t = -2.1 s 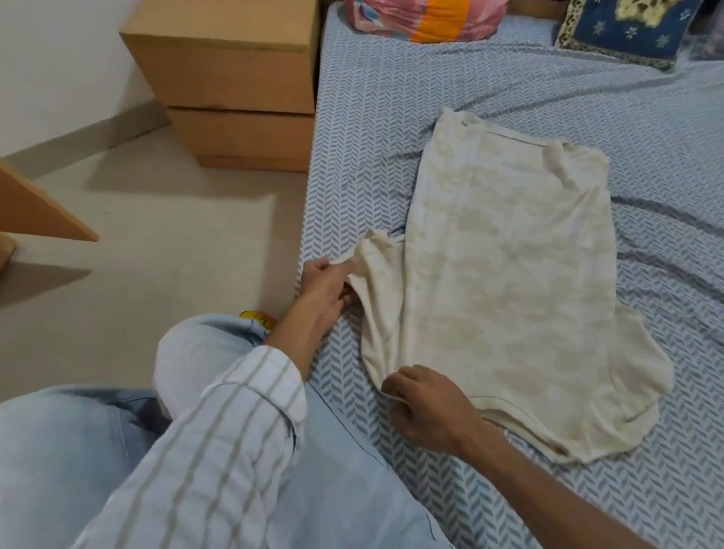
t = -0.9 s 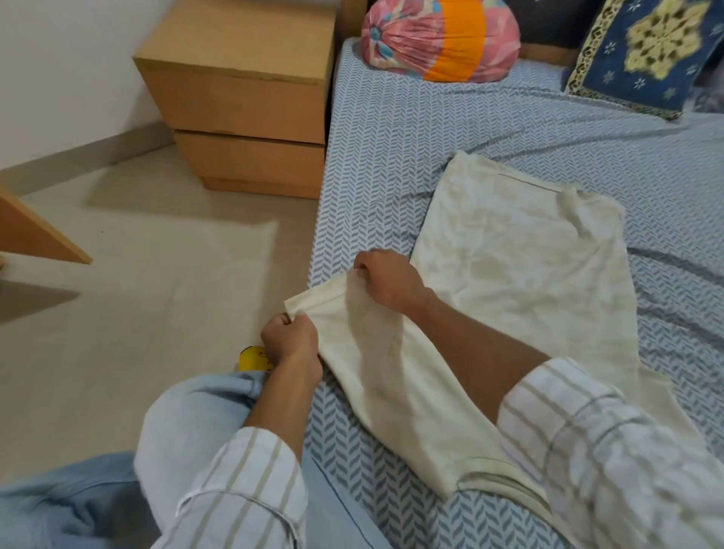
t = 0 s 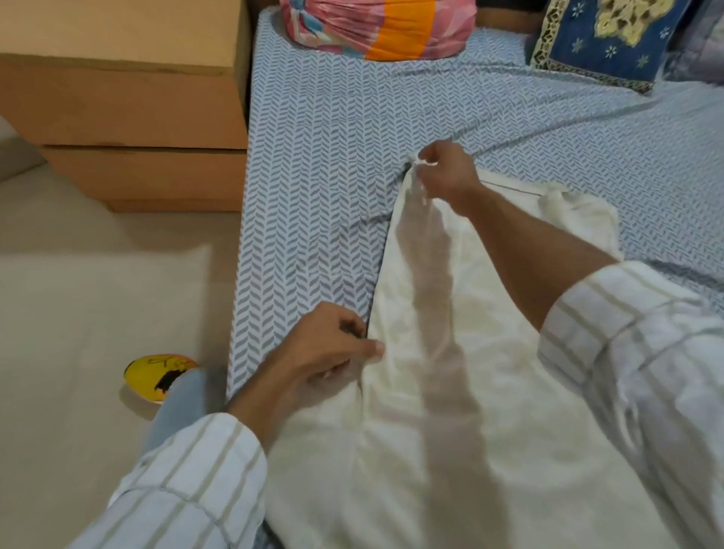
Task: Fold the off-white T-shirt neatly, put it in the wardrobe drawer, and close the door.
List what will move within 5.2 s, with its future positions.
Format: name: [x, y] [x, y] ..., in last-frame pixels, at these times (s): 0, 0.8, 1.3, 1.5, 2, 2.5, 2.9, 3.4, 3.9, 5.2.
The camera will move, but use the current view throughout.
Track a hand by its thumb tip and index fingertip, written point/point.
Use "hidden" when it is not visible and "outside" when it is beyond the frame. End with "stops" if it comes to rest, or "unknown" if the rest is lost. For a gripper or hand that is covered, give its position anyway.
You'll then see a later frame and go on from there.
off-white T-shirt: [492, 396] [469, 354] [458, 339] [454, 334] [468, 350] [503, 359] [522, 325] [529, 332] [529, 336] [493, 379]
left hand: [382, 346]/[361, 346] [384, 336]/[357, 342] [354, 333]/[346, 338] [361, 331]/[347, 337] [358, 318]/[350, 334] [441, 276]/[435, 257] [611, 206]/[584, 195] [636, 215]/[622, 205] [632, 195]/[641, 186] outside
right hand: [423, 174]/[419, 162] [400, 147]/[409, 147] [400, 154]/[407, 138] [386, 130]/[403, 116] [427, 170]/[441, 148] [652, 303]/[652, 296] [644, 302]/[647, 292] [656, 296]/[650, 291] [636, 305]/[651, 312] outside

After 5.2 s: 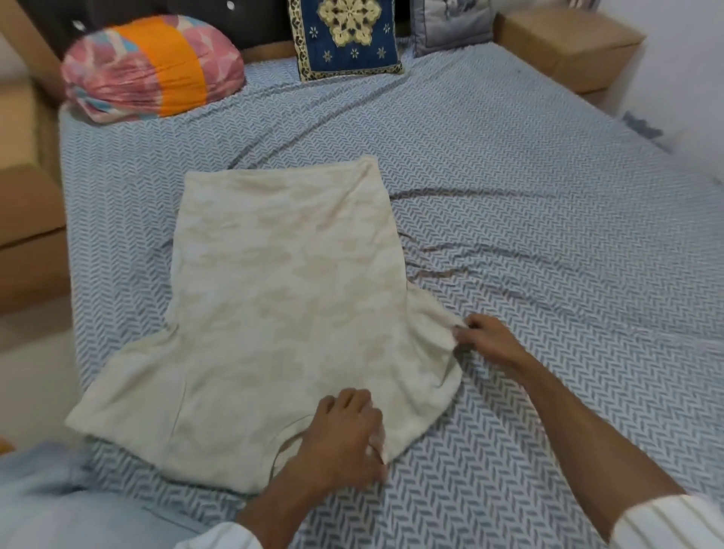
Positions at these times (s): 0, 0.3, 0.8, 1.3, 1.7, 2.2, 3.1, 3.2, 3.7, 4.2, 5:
off-white T-shirt: [288, 311] [291, 316] [303, 311] [303, 316] [282, 321] [305, 306] [307, 314] [309, 314] [322, 301] [330, 297] [328, 283]
left hand: [385, 466]/[375, 418] [365, 446]/[379, 423] [367, 471]/[377, 443] [100, 421]/[72, 428] [70, 390]/[65, 396] [281, 407]/[285, 366] [233, 462]/[244, 418] [237, 463]/[248, 423] [233, 374]/[230, 370] [239, 274]/[254, 272] [256, 165]/[265, 162]
right hand: [453, 332]/[465, 338] [476, 315]/[482, 313] [478, 315]/[495, 314] [173, 455]/[184, 421] [155, 463]/[158, 459] [269, 344]/[278, 346] [310, 332]/[316, 318] [313, 332]/[317, 318] [250, 300]/[262, 294] [267, 297]/[273, 297] [269, 296]/[273, 293]

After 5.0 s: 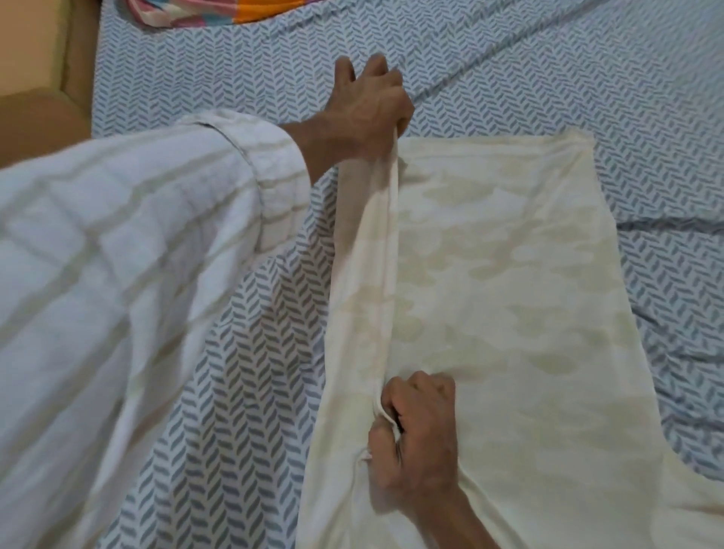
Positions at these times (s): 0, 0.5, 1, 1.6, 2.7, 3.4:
off-white T-shirt: [486, 396] [492, 451] [482, 502] [487, 547] outside [447, 529]
left hand: [379, 131]/[394, 126] [258, 351]/[259, 309] outside outside outside outside
right hand: [382, 417]/[393, 421] [375, 412]/[381, 417] [420, 524]/[442, 515] outside/[500, 493] outside outside

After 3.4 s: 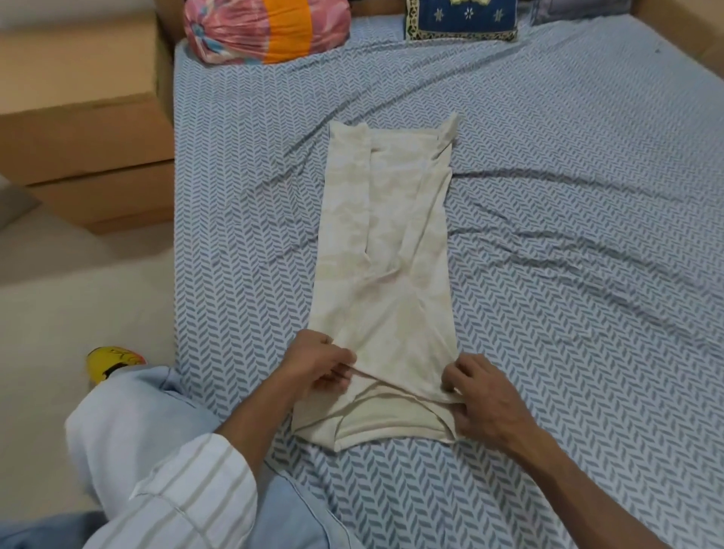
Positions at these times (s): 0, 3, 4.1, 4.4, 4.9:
off-white T-shirt: [382, 277] [379, 258] [381, 284] [377, 287] [379, 346]
left hand: [355, 360]/[341, 360] [345, 132]/[343, 126] [336, 186]/[336, 176] [335, 185]/[333, 157] [293, 403]/[314, 390]
right hand: [454, 412]/[450, 391] [408, 143]/[412, 141] [412, 193]/[424, 190] [435, 200]/[440, 177] [457, 418]/[441, 400]

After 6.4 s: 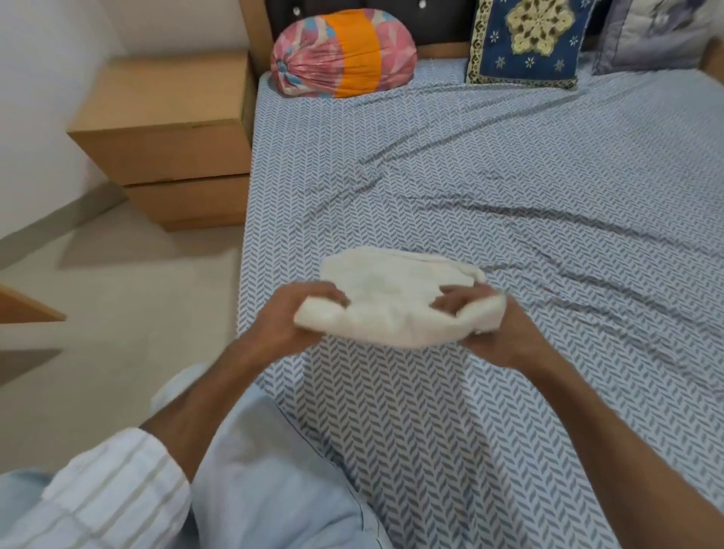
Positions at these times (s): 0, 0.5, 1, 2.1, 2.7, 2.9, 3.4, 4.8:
off-white T-shirt: [398, 299] [394, 393] [387, 373] outside outside hidden hidden outside
left hand: [348, 326]/[349, 302] [329, 357]/[318, 351] [342, 342]/[344, 336] outside unknown
right hand: [439, 331]/[429, 301] [465, 368]/[472, 364] [427, 347]/[424, 340] outside outside unknown

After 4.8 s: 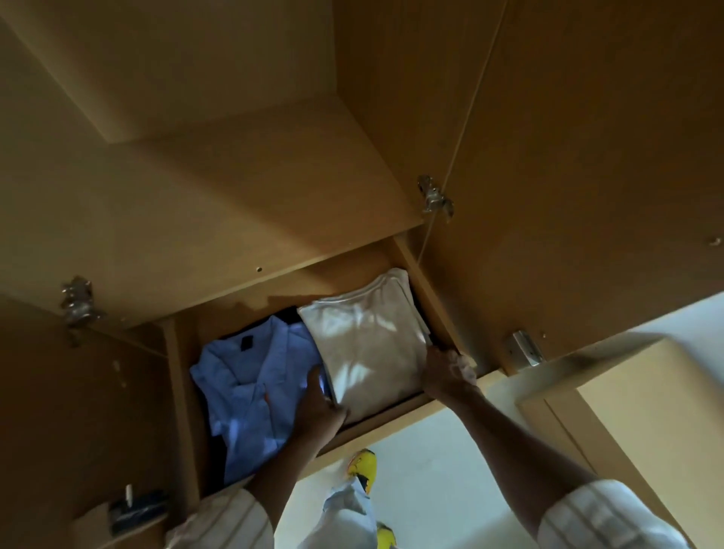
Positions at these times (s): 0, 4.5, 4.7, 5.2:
off-white T-shirt: [369, 345] [316, 277] [316, 277] hidden
wooden wardrobe drawer: [328, 379] [321, 368] [310, 348] [307, 305]
left hand: [346, 413]/[331, 371] [317, 423]/[314, 399] [312, 391]/[309, 360] [289, 324]/[252, 268]
right hand: [424, 360]/[433, 343] [335, 250]/[340, 241] stops

